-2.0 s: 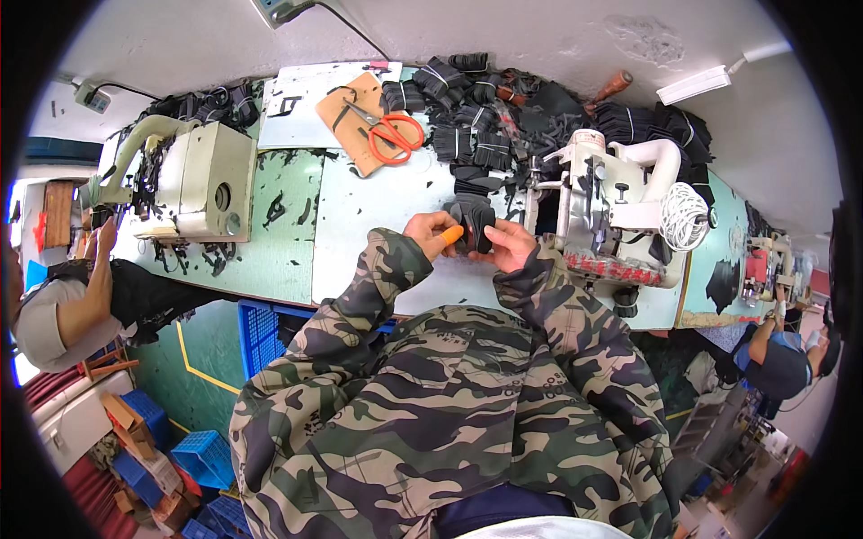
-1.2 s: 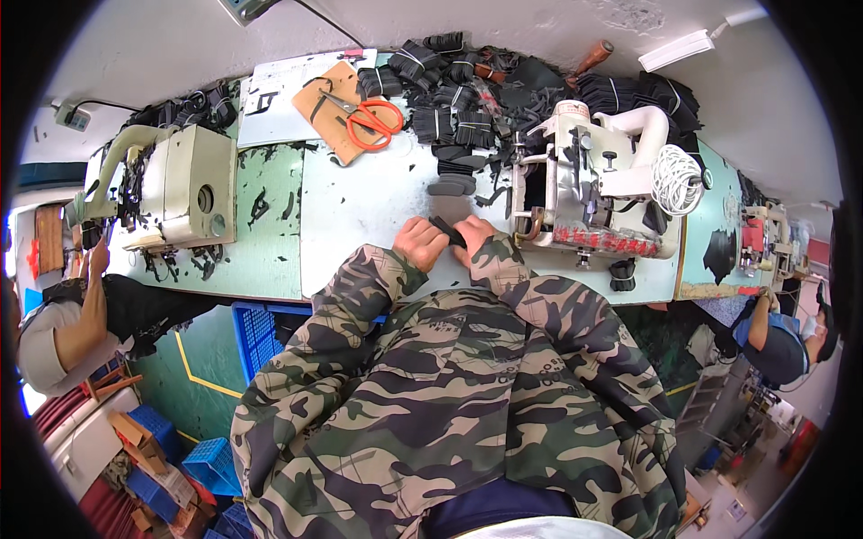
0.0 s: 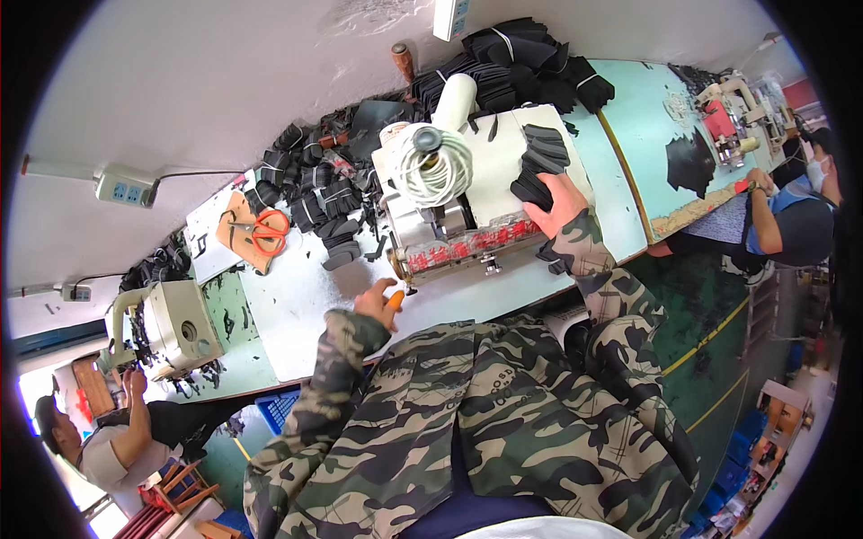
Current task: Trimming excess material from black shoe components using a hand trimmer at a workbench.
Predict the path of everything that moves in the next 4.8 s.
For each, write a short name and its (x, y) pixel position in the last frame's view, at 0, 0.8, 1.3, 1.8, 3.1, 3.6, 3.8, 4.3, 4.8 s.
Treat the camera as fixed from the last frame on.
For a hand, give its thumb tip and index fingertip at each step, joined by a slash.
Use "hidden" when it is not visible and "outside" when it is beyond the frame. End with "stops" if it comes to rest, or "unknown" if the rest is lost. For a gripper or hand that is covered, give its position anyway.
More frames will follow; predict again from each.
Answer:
stack of black shoe pieces: (531, 190) (453, 254) (446, 262) (432, 260) (455, 232) (450, 238) (459, 235) stops
left hand: (404, 294)/(403, 288) (452, 272)/(443, 248) (427, 261)/(438, 252) (413, 244)/(435, 253) (397, 227)/(408, 231) (418, 234)/(426, 240) (397, 232)/(403, 235) stops
right hand: (530, 202)/(539, 178) (466, 262)/(463, 228) (459, 260)/(453, 245) (443, 248)/(441, 244) (468, 229)/(462, 220) stops

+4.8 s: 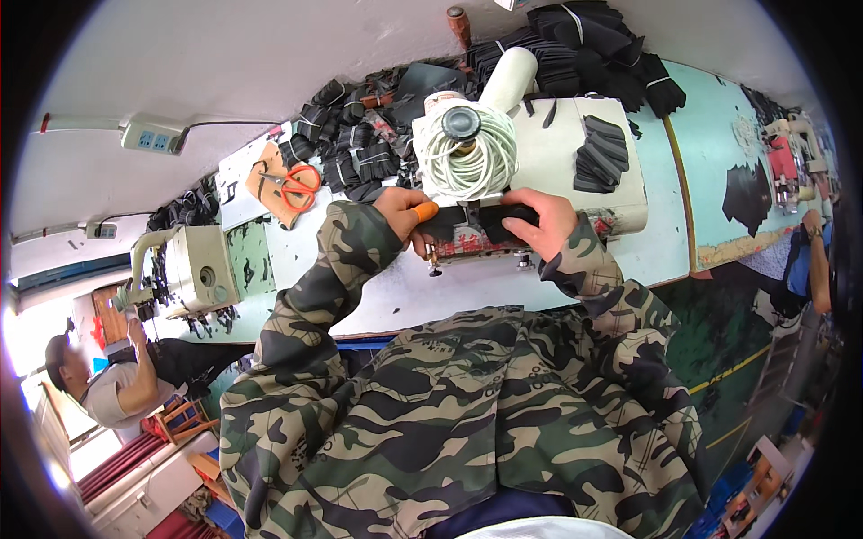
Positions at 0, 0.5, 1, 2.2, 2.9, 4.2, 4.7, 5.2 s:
stack of black shoe pieces: (499, 222) (500, 227) (497, 228) (462, 262) (466, 248) (450, 225) stops
left hand: (436, 209)/(441, 218) (437, 206)/(446, 210) (454, 208)/(457, 213) (465, 268)/(459, 242) (448, 220)/(472, 234) (432, 209)/(446, 221) (445, 202)/(461, 214) (434, 212)/(447, 219)
right hand: (510, 222)/(508, 205) (511, 231)/(508, 216) (507, 226)/(502, 210) (453, 284)/(475, 231) (480, 232)/(482, 230) (500, 218)/(497, 205) stops

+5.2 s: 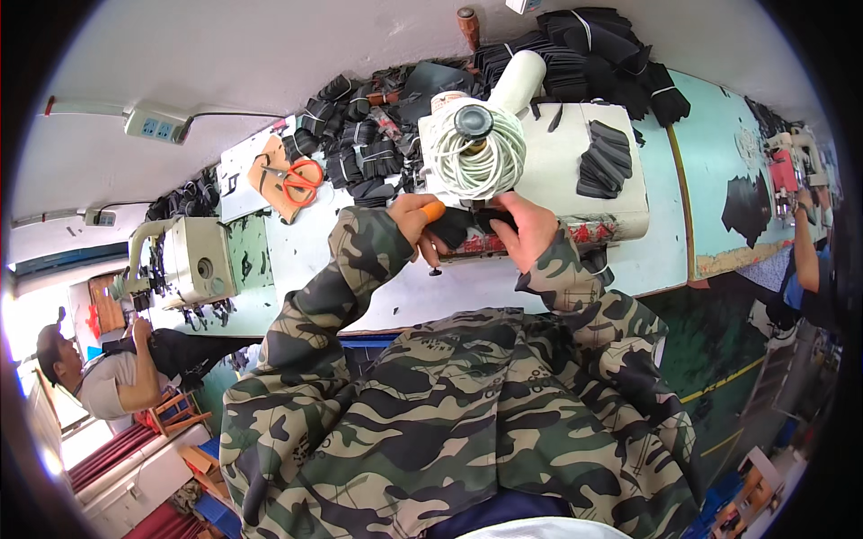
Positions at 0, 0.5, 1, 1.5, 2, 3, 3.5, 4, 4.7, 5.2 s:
stack of black shoe pieces: (460, 225) (466, 225) (481, 226) (502, 222) (501, 220) (587, 193) stops
stack of black shoe pieces: (375, 199) (375, 199) (375, 199) (375, 199) (375, 199) (375, 199) (375, 199) (375, 199) (363, 214) (356, 218)
left hand: (437, 211)/(450, 219) (437, 205)/(450, 210) (451, 210)/(462, 225) (433, 200)/(447, 208) (443, 202)/(452, 213) (444, 214)/(447, 233) (483, 255)/(482, 265) (438, 282)/(435, 283) (395, 229)/(384, 193) (397, 235)/(385, 224)
right hand: (498, 221)/(497, 207) (505, 228)/(504, 208) (494, 227)/(493, 209) (508, 226)/(508, 208) (500, 226)/(500, 206) (503, 228)/(505, 213) (595, 222)/(598, 204) (583, 209)/(597, 197) (420, 226)/(423, 190) (406, 230)/(410, 210)

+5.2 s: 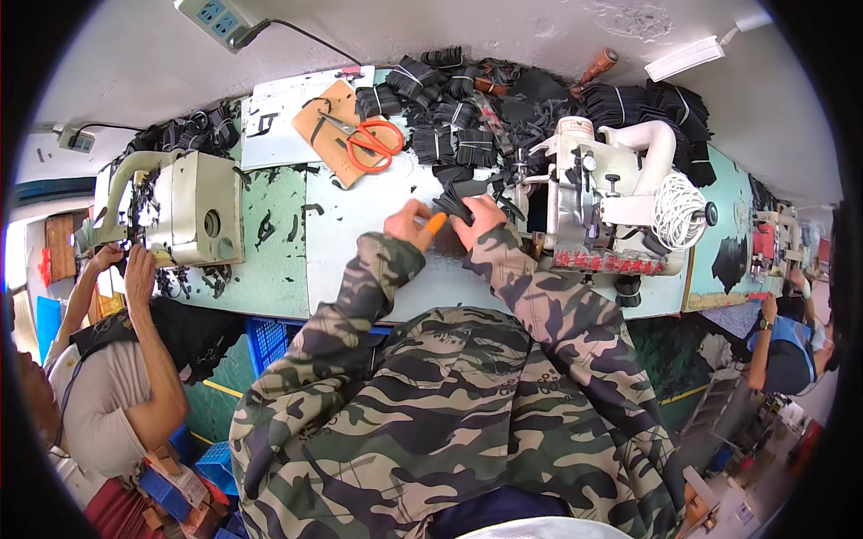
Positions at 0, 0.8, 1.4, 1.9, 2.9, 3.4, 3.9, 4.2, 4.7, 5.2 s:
stack of black shoe pieces: (452, 206) (587, 285) (679, 251) (670, 246) (622, 278) (613, 277) (626, 267) (611, 263) (589, 251) (594, 244)
left hand: (441, 225)/(431, 210) (525, 268)/(519, 257) (594, 242)/(608, 234) (593, 229)/(613, 205) (551, 266)/(557, 245) (533, 242)/(538, 247) (546, 241)/(549, 231) (543, 230)/(541, 239) (523, 218)/(517, 235) (526, 211)/(528, 218)
right hand: (454, 222)/(461, 203) (554, 272)/(550, 272) (615, 244)/(618, 224) (603, 244)/(609, 221) (560, 264)/(573, 243) (555, 266)/(547, 251) (557, 252)/(559, 239) (556, 246)/(550, 247) (563, 232)/(567, 217) (573, 242)/(571, 228)

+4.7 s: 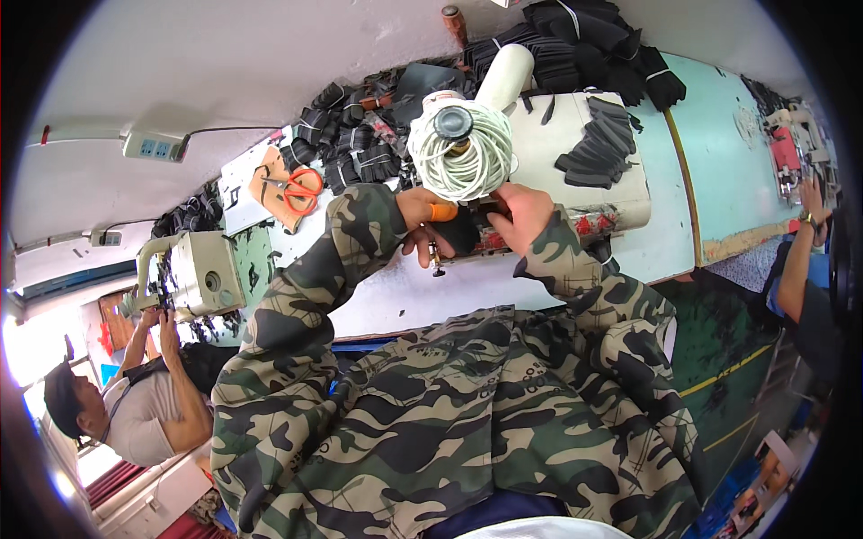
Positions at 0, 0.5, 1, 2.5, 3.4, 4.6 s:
stack of black shoe pieces: (460, 229) (456, 226) (507, 219) (491, 226) (502, 229) (469, 249)
left hand: (446, 213)/(452, 230) (442, 205)/(456, 210) (465, 286)/(467, 299) (452, 208)/(463, 211) (441, 216)/(445, 219) (464, 264)/(467, 234)
right hand: (495, 213)/(496, 196) (507, 220)/(503, 206) (515, 224)/(512, 214) (506, 226)/(503, 208) (512, 232)/(509, 218) (459, 269)/(482, 212)

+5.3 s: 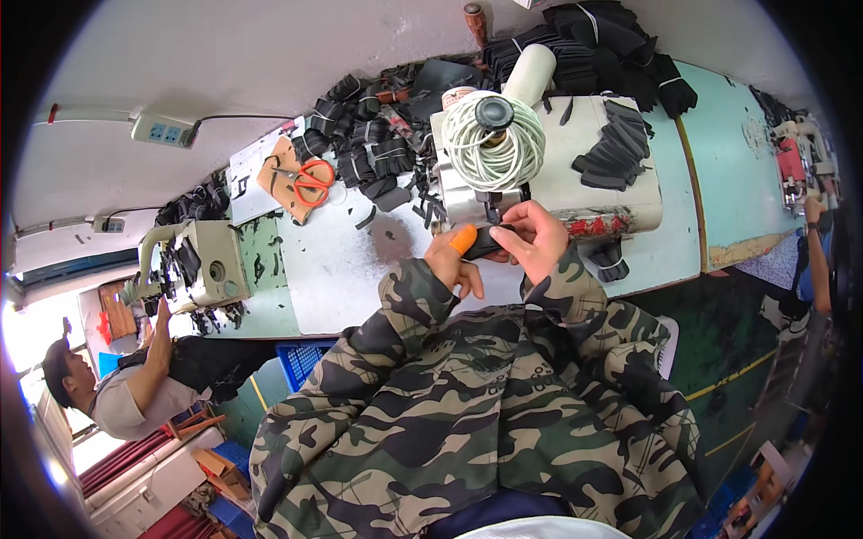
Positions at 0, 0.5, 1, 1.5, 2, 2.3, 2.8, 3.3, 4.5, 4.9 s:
stack of black shoe pieces: (483, 243) (459, 222) (472, 223) (480, 220) (495, 221) (504, 229) (487, 246) (465, 224) (509, 225) (505, 218)
left hand: (463, 222)/(488, 235) (450, 202)/(463, 220) (453, 202)/(464, 214) (463, 206)/(472, 213) (464, 204)/(468, 212) (468, 222)/(472, 225) (483, 238)/(488, 227) (445, 214)/(444, 219) (466, 209)/(472, 218) (452, 210)/(460, 207)
right hand: (497, 226)/(501, 226) (504, 213)/(509, 204) (511, 215)/(511, 203) (520, 218)/(518, 202) (512, 220)/(511, 203) (519, 225)/(516, 206) (513, 247)/(504, 235) (525, 235)/(522, 220) (521, 229)/(515, 213) (521, 226)/(517, 207)

